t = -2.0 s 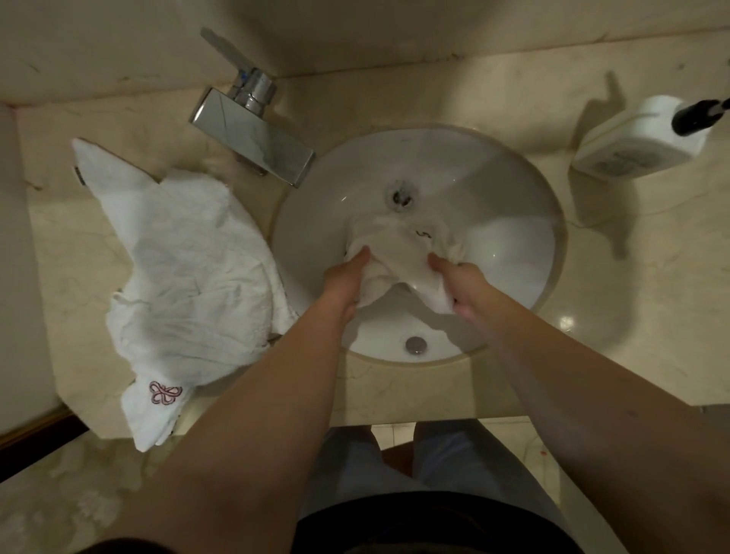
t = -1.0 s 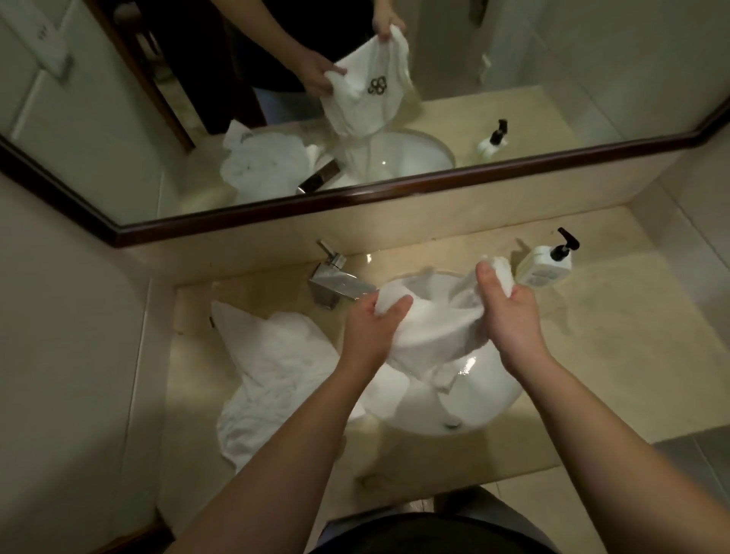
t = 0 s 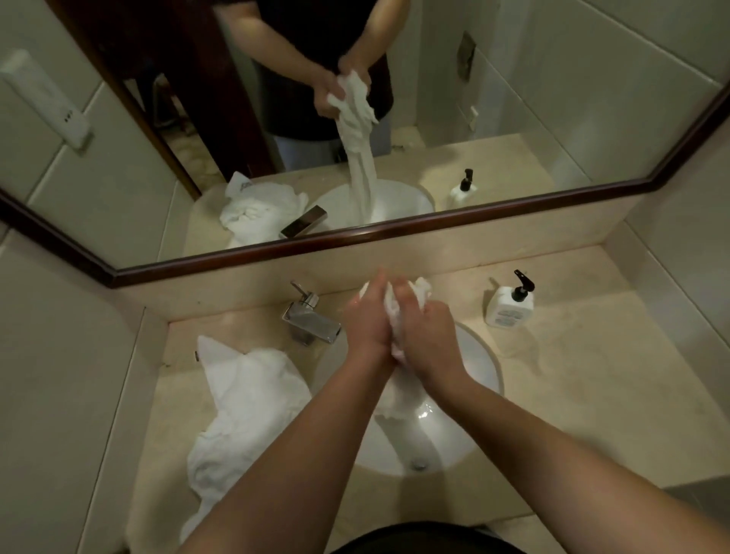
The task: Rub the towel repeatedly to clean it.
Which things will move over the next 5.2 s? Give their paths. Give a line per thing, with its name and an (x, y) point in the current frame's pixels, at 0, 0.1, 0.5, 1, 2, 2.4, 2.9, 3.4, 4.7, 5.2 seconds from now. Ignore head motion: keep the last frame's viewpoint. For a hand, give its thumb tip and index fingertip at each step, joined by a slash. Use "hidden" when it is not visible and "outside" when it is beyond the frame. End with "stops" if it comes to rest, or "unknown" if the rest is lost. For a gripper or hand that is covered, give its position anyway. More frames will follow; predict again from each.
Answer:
wet white towel with dark emblem: (397, 343) (401, 337) (420, 303) (433, 326) (425, 289) (451, 360) (439, 364) (445, 366) (465, 378) (470, 281)
left hand: (391, 271)/(407, 286) (391, 266)/(406, 284) (401, 255)/(411, 276) (390, 256)/(408, 271) (400, 271)/(421, 281) (436, 248)/(453, 281) (409, 247)/(441, 284) (415, 251)/(446, 287) (418, 249)/(456, 274) (414, 257)/(450, 288)
right hand: (402, 272)/(386, 304) (401, 273)/(384, 310) (423, 252)/(411, 283) (428, 259)/(429, 295) (412, 268)/(404, 303) (439, 246)/(429, 278) (439, 255)/(429, 288) (446, 249)/(434, 277) (445, 247)/(433, 295) (441, 266)/(425, 302)

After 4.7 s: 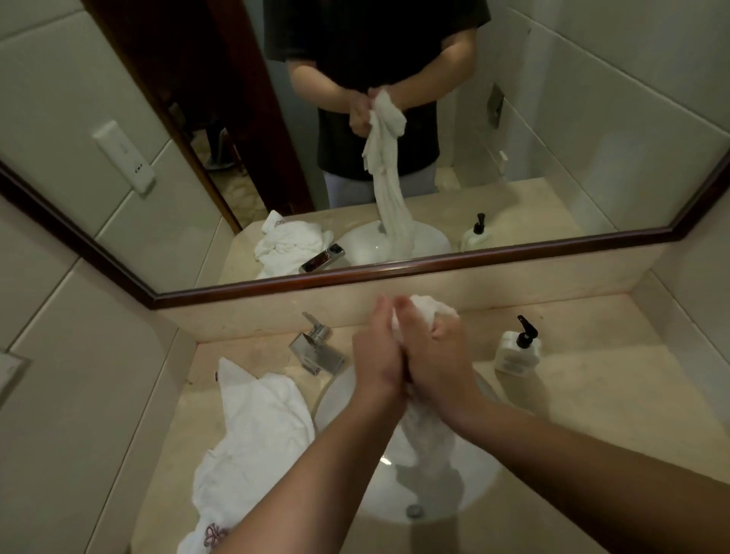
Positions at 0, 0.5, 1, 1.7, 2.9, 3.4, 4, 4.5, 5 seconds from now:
wet white towel with dark emblem: (420, 417) (434, 325) (426, 378) (430, 392) (432, 408) (430, 401) (422, 405) (420, 410) (423, 420)
left hand: (390, 292)/(424, 316) (387, 299)/(419, 329) (407, 299)/(436, 330) (408, 313)/(441, 336) (398, 299)/(434, 335) (399, 304)/(432, 337) (401, 293)/(418, 336) (400, 287)/(424, 330) (399, 294)/(423, 335)
right hand: (403, 292)/(393, 336) (403, 309)/(386, 342) (431, 289)/(414, 321) (433, 291)/(416, 327) (425, 291)/(417, 332) (426, 299)/(415, 340) (428, 288)/(412, 329) (421, 285)/(410, 330) (425, 290)/(416, 341)

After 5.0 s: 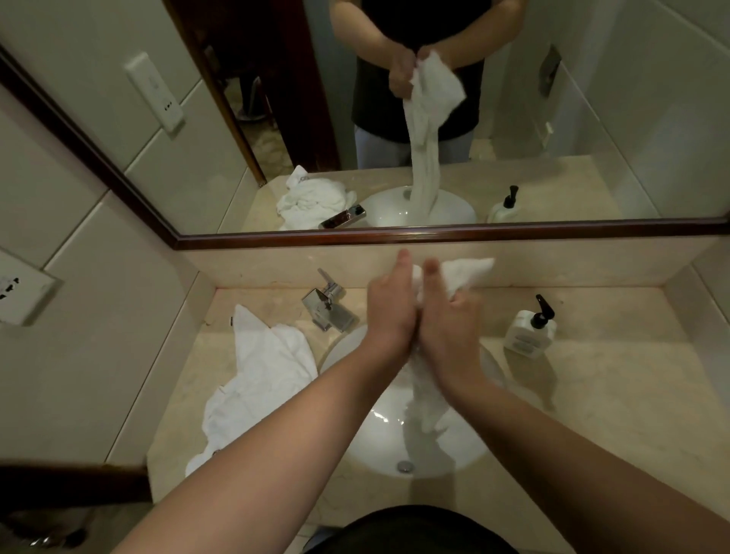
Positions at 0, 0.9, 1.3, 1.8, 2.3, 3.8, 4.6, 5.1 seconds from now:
wet white towel with dark emblem: (422, 377) (411, 383) (396, 390) (392, 375) (393, 378) (406, 391) (410, 394) (415, 352)
left hand: (414, 252)/(433, 296) (400, 274)/(428, 305) (385, 279)/(411, 308) (385, 272)/(411, 303) (393, 277)/(411, 306) (389, 394)/(383, 394) (374, 364)/(368, 374) (368, 311)/(375, 324)
right hand: (441, 249)/(425, 301) (423, 273)/(406, 308) (407, 279)/(391, 309) (406, 264)/(391, 295) (414, 279)/(393, 305) (415, 397)/(431, 401) (443, 377)/(450, 397) (451, 314)/(443, 321)

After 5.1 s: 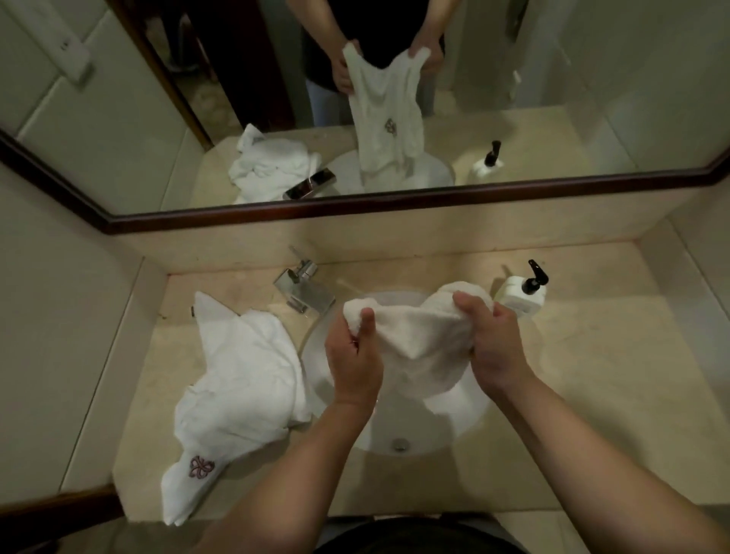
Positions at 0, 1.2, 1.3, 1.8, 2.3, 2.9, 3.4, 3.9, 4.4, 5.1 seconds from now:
wet white towel with dark emblem: (420, 340) (415, 306) (411, 319) (431, 365) (402, 370) (415, 375) (419, 354) (418, 351) (371, 350) (344, 385)
left hand: (364, 299)/(370, 311) (398, 257)/(419, 284) (391, 257)/(413, 282) (401, 253)/(424, 277) (389, 234)/(405, 274) (384, 250)/(410, 274) (398, 231)/(423, 259) (395, 239)/(421, 268) (357, 240)/(383, 274) (344, 255)/(365, 292)
right hand: (455, 293)/(447, 302) (420, 267)/(407, 286) (417, 270)/(403, 294) (431, 237)/(418, 273) (413, 247)/(395, 283) (408, 255)/(398, 289) (405, 236)/(402, 270) (419, 231)/(408, 267) (381, 237)/(362, 271) (371, 252)/(350, 289)

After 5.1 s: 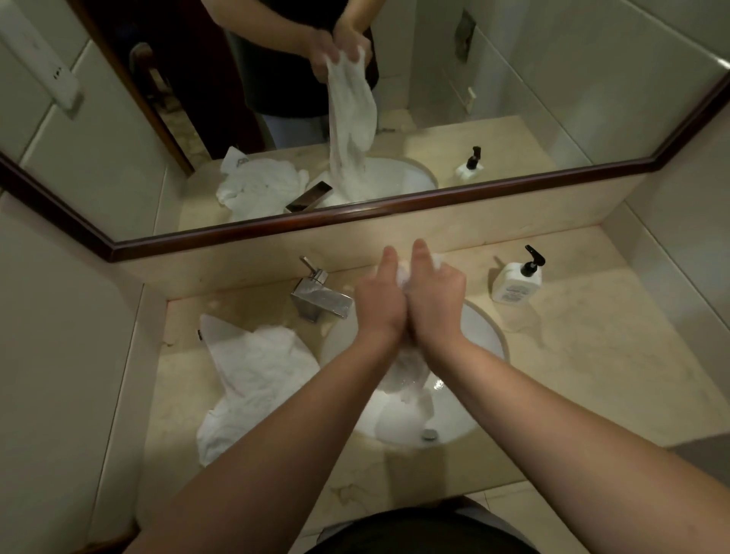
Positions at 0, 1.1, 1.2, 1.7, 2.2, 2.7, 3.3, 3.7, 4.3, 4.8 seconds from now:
wet white towel with dark emblem: (407, 366) (412, 346) (391, 360) (400, 347) (403, 344) (401, 348) (404, 350) (413, 347) (430, 347) (462, 321)
left hand: (390, 248)/(410, 279) (395, 248)/(410, 267) (387, 245)/(406, 270) (386, 250)/(408, 273) (388, 254)/(405, 278) (404, 249)/(418, 275) (400, 248)/(419, 278) (408, 240)/(430, 270) (420, 234)/(451, 263) (428, 230)/(475, 251)
right hand: (416, 242)/(403, 276) (420, 243)/(412, 279) (408, 247)/(399, 285) (403, 239)/(396, 279) (405, 248)/(396, 286) (417, 246)/(410, 284) (415, 243)/(406, 282) (431, 233)/(419, 273) (441, 225)/(427, 267) (453, 217)/(446, 264)

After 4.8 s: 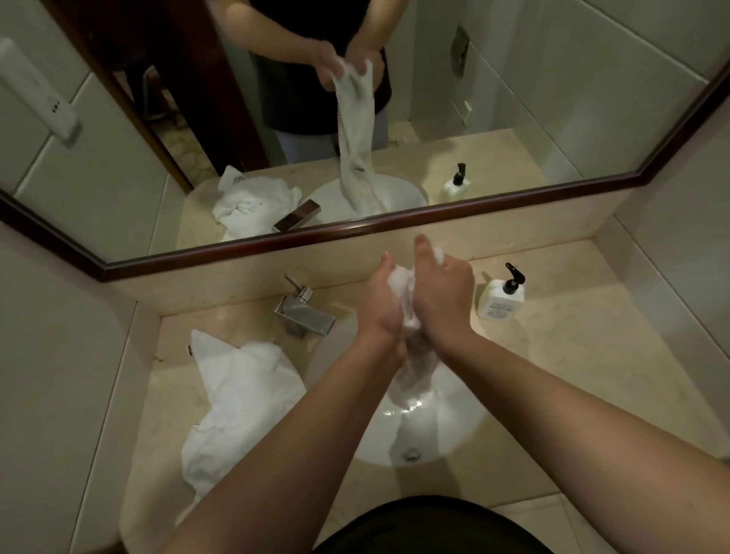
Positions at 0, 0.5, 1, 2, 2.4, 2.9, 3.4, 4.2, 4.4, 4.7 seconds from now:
wet white towel with dark emblem: (415, 348) (413, 345) (391, 372) (397, 370) (402, 378) (398, 374) (396, 376) (407, 355) (418, 344) (427, 306)
left hand: (386, 257)/(427, 279) (377, 247)/(416, 268) (373, 258)/(398, 284) (367, 329)/(357, 343) (370, 370)/(357, 373) (376, 383)/(363, 381) (366, 382)/(370, 388) (357, 331)/(354, 342) (359, 308)/(364, 326) (359, 256)/(382, 277)
right hand: (407, 245)/(401, 291) (397, 240)/(402, 291) (378, 256)/(376, 302) (422, 345)/(428, 346) (429, 361)/(441, 360) (422, 376)/(433, 377) (417, 381)/(427, 386) (454, 326)/(452, 343) (462, 302)/(460, 326) (465, 232)/(433, 254)

